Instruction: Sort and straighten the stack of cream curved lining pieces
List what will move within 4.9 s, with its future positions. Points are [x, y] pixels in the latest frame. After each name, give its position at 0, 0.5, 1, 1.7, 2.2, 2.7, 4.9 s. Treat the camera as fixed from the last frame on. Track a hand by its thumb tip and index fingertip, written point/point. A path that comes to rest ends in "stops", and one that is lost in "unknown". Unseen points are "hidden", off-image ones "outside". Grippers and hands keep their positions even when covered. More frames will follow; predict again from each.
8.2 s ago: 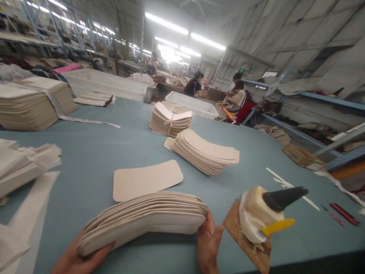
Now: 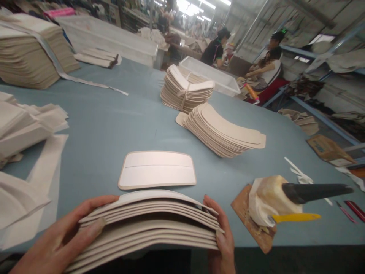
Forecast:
smaller stack of white-backed cream lining pieces: [151, 228] [156, 214] [155, 212] [156, 210] [154, 220] [153, 221] [132, 242]
left hand: [100, 213]/[109, 201] [115, 185]/[115, 183] [119, 190]/[115, 187] [126, 197]/[127, 188] [127, 192]/[124, 188] [130, 176]/[126, 172] [103, 208]/[103, 211]
right hand: [218, 231]/[211, 203] [219, 225]/[221, 199] [221, 236]/[215, 213] [209, 237]/[204, 220] [213, 258]/[206, 247] outside/[203, 259] [206, 259]/[203, 248]

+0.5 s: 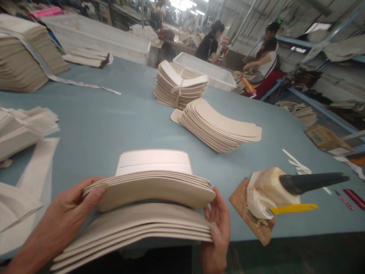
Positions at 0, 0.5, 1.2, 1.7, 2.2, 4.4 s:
smaller stack of white-backed cream lining pieces: [149, 213] [149, 212] [150, 209] [148, 219] [146, 220] [127, 243]
left hand: [105, 186]/[108, 185] [111, 192]/[108, 188] [118, 198]/[121, 189] [119, 193]/[118, 189] [121, 177]/[119, 172] [96, 210]/[98, 213]
right hand: [214, 220]/[217, 194] [216, 231]/[210, 209] [203, 233]/[200, 216] [208, 254]/[202, 243] outside/[199, 255] [203, 255]/[200, 244]

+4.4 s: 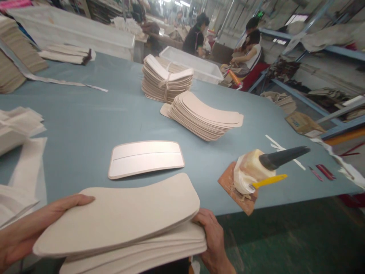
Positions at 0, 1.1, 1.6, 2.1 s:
smaller stack of white-backed cream lining pieces: [125, 225] [138, 221] [135, 214] [135, 208]
left hand: [94, 200]/[95, 204] [102, 195]/[109, 205] [92, 181]/[102, 178] [72, 187]/[95, 182]
right hand: [195, 227]/[191, 218] [190, 213]/[189, 187] [184, 202]/[187, 193] [180, 195]/[185, 187]

